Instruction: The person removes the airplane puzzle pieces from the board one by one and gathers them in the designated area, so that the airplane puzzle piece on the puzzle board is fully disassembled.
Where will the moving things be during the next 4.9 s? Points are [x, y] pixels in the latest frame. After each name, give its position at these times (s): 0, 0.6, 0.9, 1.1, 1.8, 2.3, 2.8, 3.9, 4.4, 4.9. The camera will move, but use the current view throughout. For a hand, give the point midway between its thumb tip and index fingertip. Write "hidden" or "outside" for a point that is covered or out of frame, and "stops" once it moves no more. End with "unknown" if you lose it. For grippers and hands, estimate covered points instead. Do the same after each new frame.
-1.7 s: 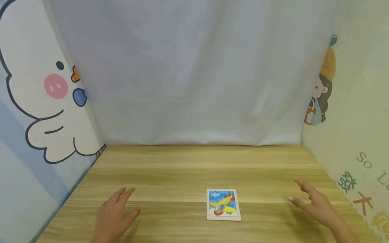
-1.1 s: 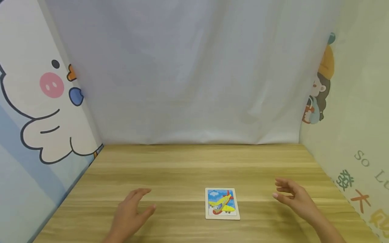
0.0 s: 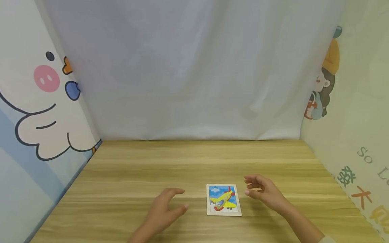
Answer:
blue corner puzzle piece with cloud: [214, 190] [214, 190] [214, 190] [214, 190] [214, 190] [214, 190] [214, 190] [217, 184] [221, 186] [230, 186]
left hand: [186, 193] [204, 192] [209, 193] [213, 196] [223, 209] [223, 216] [223, 217] unknown
right hand: [239, 180] [228, 180] [223, 180] [220, 180] [213, 183] [211, 185] [211, 186] [213, 178] [217, 179] [226, 179]

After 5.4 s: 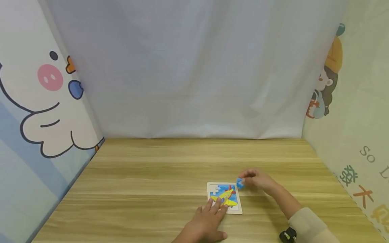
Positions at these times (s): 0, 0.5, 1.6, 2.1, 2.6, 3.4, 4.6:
right hand: [235, 175] [239, 174] [239, 174] [233, 173] [219, 178] [220, 184] [220, 185]

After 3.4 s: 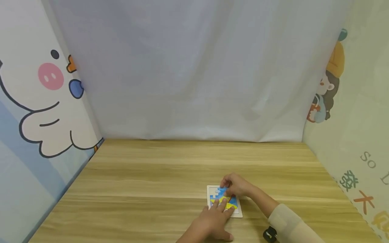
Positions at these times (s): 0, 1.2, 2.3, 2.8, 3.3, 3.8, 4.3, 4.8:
blue sky edge puzzle piece: [222, 191] [222, 190] [222, 189] [222, 187] [222, 185] [233, 185] [245, 183] [253, 183]
right hand: [220, 187] [220, 187] [218, 184] [219, 182] [219, 179] [229, 178] [239, 177] [247, 175]

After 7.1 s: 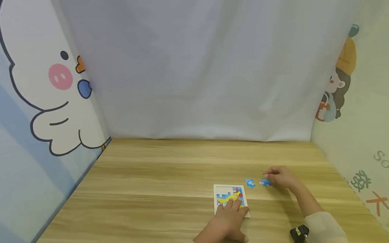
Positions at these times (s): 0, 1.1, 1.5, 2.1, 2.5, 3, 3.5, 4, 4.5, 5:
puzzle piece with red airplane tail: [238, 192] [238, 192] [238, 192] [237, 191] [237, 191] [239, 187] [240, 187] [245, 182] [260, 183] [266, 178]
left hand: [242, 216] [244, 218] [244, 218] [243, 217] [243, 216] [244, 217] [244, 217] [241, 212] [232, 218] [232, 221]
right hand: [256, 171] [244, 177] [237, 180] [234, 187] [234, 186] [235, 181] [236, 180] [242, 176] [254, 176] [262, 172]

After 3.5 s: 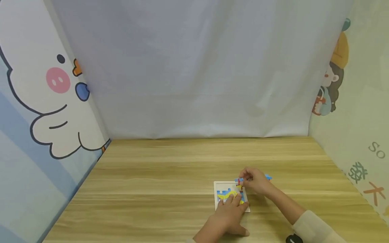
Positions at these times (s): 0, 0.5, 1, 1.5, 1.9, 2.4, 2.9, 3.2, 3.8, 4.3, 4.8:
puzzle piece with red airplane tail: [239, 183] [244, 178] [259, 179] [265, 173] [274, 172] [282, 177] stops
left hand: [244, 212] [241, 208] [233, 213] [232, 216] stops
right hand: [235, 176] [241, 172] [253, 172] [260, 168] [268, 167] [275, 171] [274, 171] [275, 171] [277, 172] [270, 169] [258, 171]

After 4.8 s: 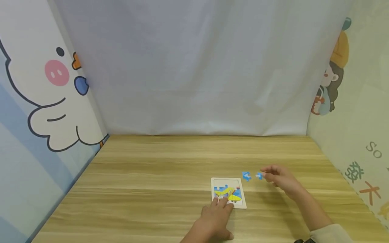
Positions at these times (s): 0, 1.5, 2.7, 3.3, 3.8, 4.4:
puzzle piece with yellow wing tip: [218, 192] [218, 192] [218, 191] [219, 191] [219, 186] [228, 185]
right hand: [256, 169] [219, 185] [219, 185] [218, 184] [218, 180] [228, 176]

